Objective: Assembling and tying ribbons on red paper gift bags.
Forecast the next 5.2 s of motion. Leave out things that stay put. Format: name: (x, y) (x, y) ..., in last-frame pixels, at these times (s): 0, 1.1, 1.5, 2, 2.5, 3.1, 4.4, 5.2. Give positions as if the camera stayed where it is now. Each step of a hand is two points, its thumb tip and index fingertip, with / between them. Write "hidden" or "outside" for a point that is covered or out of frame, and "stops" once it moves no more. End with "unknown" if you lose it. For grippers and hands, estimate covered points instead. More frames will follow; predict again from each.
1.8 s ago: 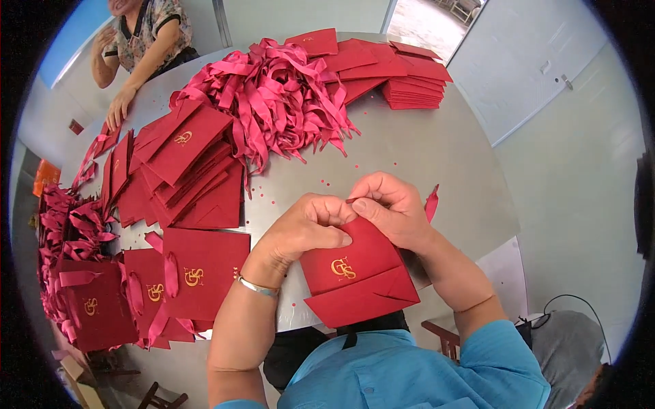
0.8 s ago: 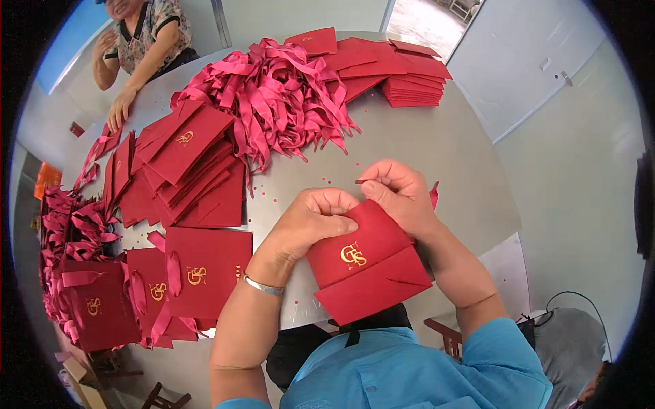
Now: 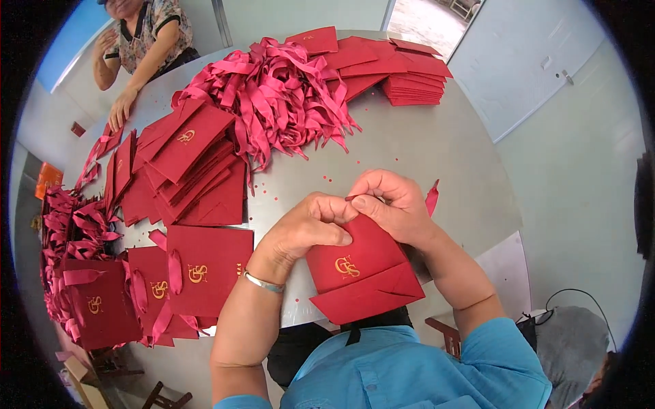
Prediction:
red paper gift bag with gold logo: (362, 268) (370, 269) (370, 266) (366, 260) (360, 257) (360, 260) (364, 265) (360, 287)
pink satin ribbon: (431, 201) (433, 200) (433, 197) (433, 196) (390, 212) (389, 225) (367, 215) (417, 244)
left hand: (344, 240)/(360, 225) (356, 234)/(369, 223) (360, 228)/(369, 221) (362, 221)/(360, 220) (355, 221)/(359, 212) (357, 221)/(363, 213) (358, 221)/(367, 213) (368, 250)/(375, 243)
right hand: (358, 199)/(355, 196) (359, 198)/(356, 195) (363, 194)/(362, 192) (366, 188)/(364, 184) (377, 208)/(377, 204) (375, 220)/(379, 220) (372, 210)/(377, 209) (387, 238)/(366, 237)

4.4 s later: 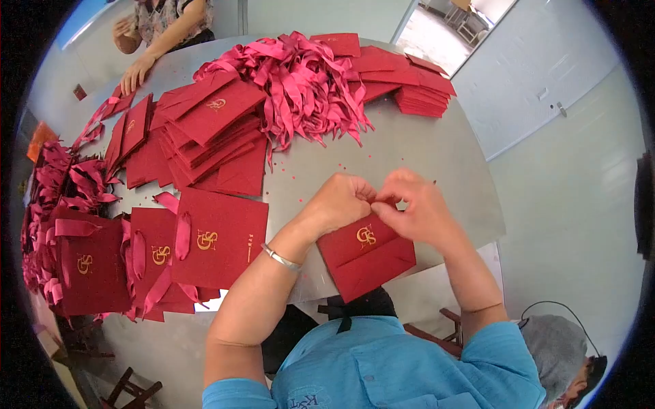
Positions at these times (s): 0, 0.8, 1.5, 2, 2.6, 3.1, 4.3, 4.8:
red paper gift bag with gold logo: (366, 251) (363, 269) (370, 276) (362, 269) (360, 264) stops
pink satin ribbon: (379, 200) (417, 233) (418, 246) (418, 228) (411, 227) (400, 224) (415, 213) (415, 212)
left hand: (365, 208)/(374, 202) (374, 235)/(380, 229) (378, 247)/(389, 241) (368, 236)/(379, 229) (365, 230)/(375, 223) (369, 224)/(374, 219) stops
right hand: (384, 197)/(388, 196) (392, 225)/(372, 223) (394, 238)/(370, 231) (382, 189)/(385, 182) (378, 180)/(379, 177) (413, 199)/(426, 204) (437, 172)/(435, 171) (431, 170)/(428, 167)

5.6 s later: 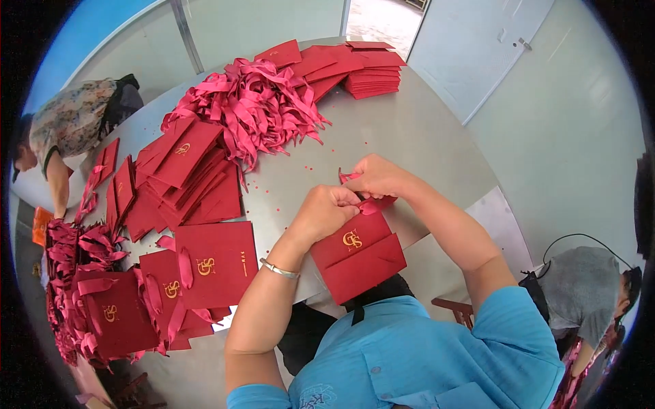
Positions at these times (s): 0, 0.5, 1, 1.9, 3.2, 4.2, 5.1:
red paper gift bag with gold logo: (357, 253) (354, 253) (354, 252) (354, 254) (351, 232) (351, 210) (361, 219)
pink satin ribbon: (370, 206) (371, 206) (379, 202) (387, 175) (347, 175) (355, 161) (357, 169)
left hand: (354, 210)/(357, 207) (354, 211)/(357, 210) (352, 211)/(354, 207) (354, 211)/(353, 210) (314, 205)/(319, 191) (321, 198)/(324, 178) (325, 203)/(328, 178)
right hand: (346, 190)/(364, 194) (345, 188)/(362, 194) (352, 174)/(360, 180) (422, 132)/(406, 120) (355, 186)/(353, 182) (369, 167)/(371, 163) (366, 172)/(368, 166)

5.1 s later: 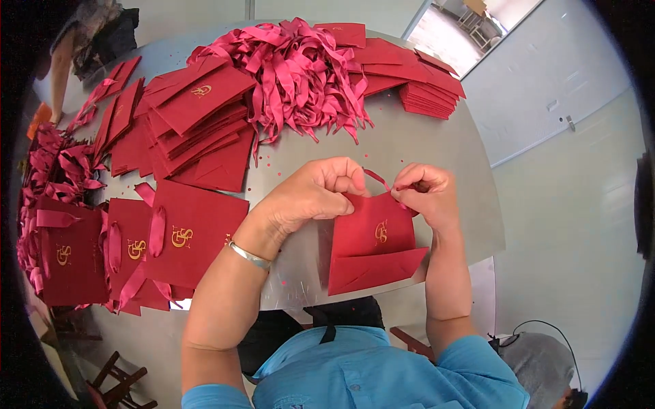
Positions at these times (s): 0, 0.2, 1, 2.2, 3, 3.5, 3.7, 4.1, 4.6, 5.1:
pink satin ribbon: (389, 187) (390, 186) (389, 185) (394, 180) (397, 193) (390, 213) (387, 215) (381, 210) (380, 209) (387, 183)
left hand: (344, 213)/(358, 187) (345, 212)/(358, 189) (357, 211)/(361, 184) (359, 205)/(362, 198) (356, 213)/(361, 203) (353, 212)/(362, 203) (353, 212)/(361, 203) (354, 212)/(360, 204) (353, 213)/(357, 204) (351, 217)/(357, 211)
right hand: (396, 194)/(402, 189) (396, 193)/(402, 188) (394, 188)/(401, 186) (403, 186)/(411, 183) (384, 201)/(383, 192) (378, 210)/(378, 209) (377, 211)/(379, 211) (376, 210)/(378, 208) (373, 213)/(375, 209) (369, 216)/(372, 217)

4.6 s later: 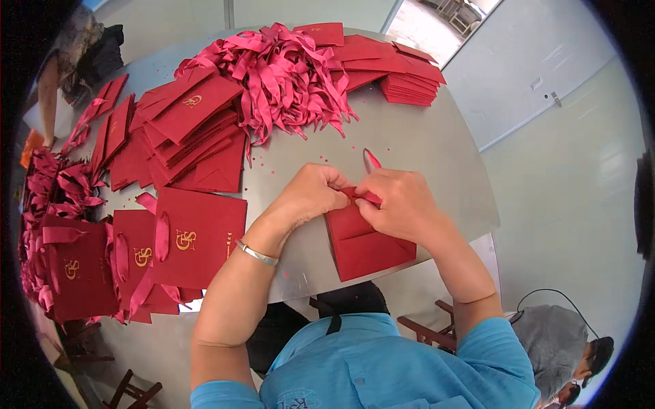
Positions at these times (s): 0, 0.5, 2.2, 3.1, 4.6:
red paper gift bag with gold logo: (370, 232) (369, 240) (379, 255) (380, 265) (373, 263)
pink satin ribbon: (370, 196) (375, 170) (393, 245) (363, 235) (355, 221)
left hand: (346, 203)/(349, 194) (344, 207)/(349, 200) (356, 224)/(356, 210) (347, 236)/(351, 220) (336, 226)/(335, 212)
right hand: (365, 200)/(366, 197) (361, 204)/(364, 205) (367, 223)/(341, 210) (352, 154)/(349, 137) (377, 219)/(382, 212)

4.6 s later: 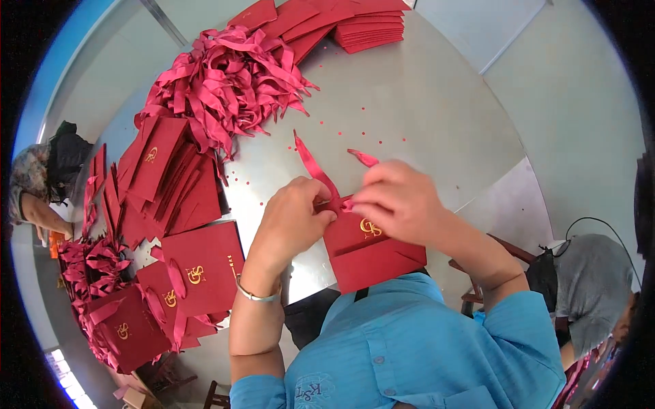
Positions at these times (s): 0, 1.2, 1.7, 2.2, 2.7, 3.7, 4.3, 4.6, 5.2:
red paper gift bag with gold logo: (374, 243) (375, 241) (371, 241) (361, 254) stops
pink satin ribbon: (343, 204) (342, 201) (362, 204) (362, 216) (363, 224) (361, 215) (351, 212) (334, 222) (326, 220)
left hand: (328, 213)/(323, 199) (329, 203)/(326, 199) (340, 197)/(334, 184) (367, 226)/(357, 211) (365, 230)/(358, 219) (364, 231)/(357, 216) (338, 207)/(347, 189) (327, 196)/(339, 178) (301, 224)/(297, 222)
right hand: (364, 196)/(366, 188) (357, 211)/(361, 208) (387, 202)/(395, 186) (380, 214)/(386, 192) (374, 199)/(380, 205) (365, 182)/(377, 181) (366, 169)/(371, 167) (344, 227)/(344, 221) (340, 223)/(342, 218)

